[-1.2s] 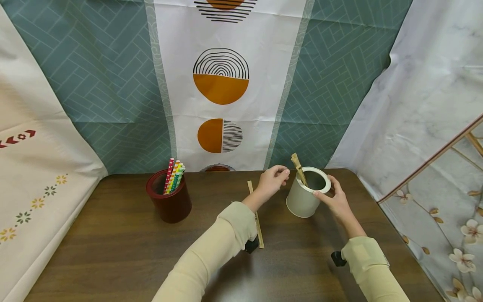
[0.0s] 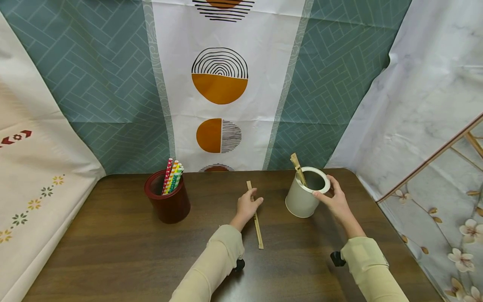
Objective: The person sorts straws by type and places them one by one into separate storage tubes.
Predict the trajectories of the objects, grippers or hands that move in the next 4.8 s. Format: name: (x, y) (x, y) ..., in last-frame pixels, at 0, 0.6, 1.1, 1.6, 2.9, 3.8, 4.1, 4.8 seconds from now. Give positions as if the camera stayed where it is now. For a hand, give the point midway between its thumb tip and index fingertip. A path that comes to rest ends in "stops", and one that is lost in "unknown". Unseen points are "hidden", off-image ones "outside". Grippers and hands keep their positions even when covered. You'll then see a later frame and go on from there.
straw in brown paper wrapper: (256, 216) (256, 218) (256, 229) (255, 230) (253, 220) (267, 184) (271, 177) (278, 161)
left hand: (257, 193) (255, 201) (251, 203) (250, 206) (255, 197) (256, 165) (256, 159) (263, 150)

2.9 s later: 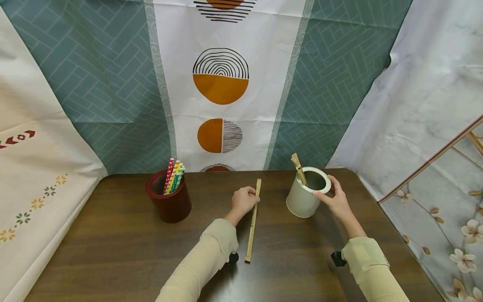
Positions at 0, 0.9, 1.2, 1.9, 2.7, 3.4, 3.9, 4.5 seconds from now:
straw in brown paper wrapper: (254, 220) (268, 184) (271, 177) (279, 160) (292, 167) hidden hidden hidden
left hand: (256, 196) (256, 165) (257, 159) (264, 150) (283, 160) (280, 171) (271, 178) (253, 187)

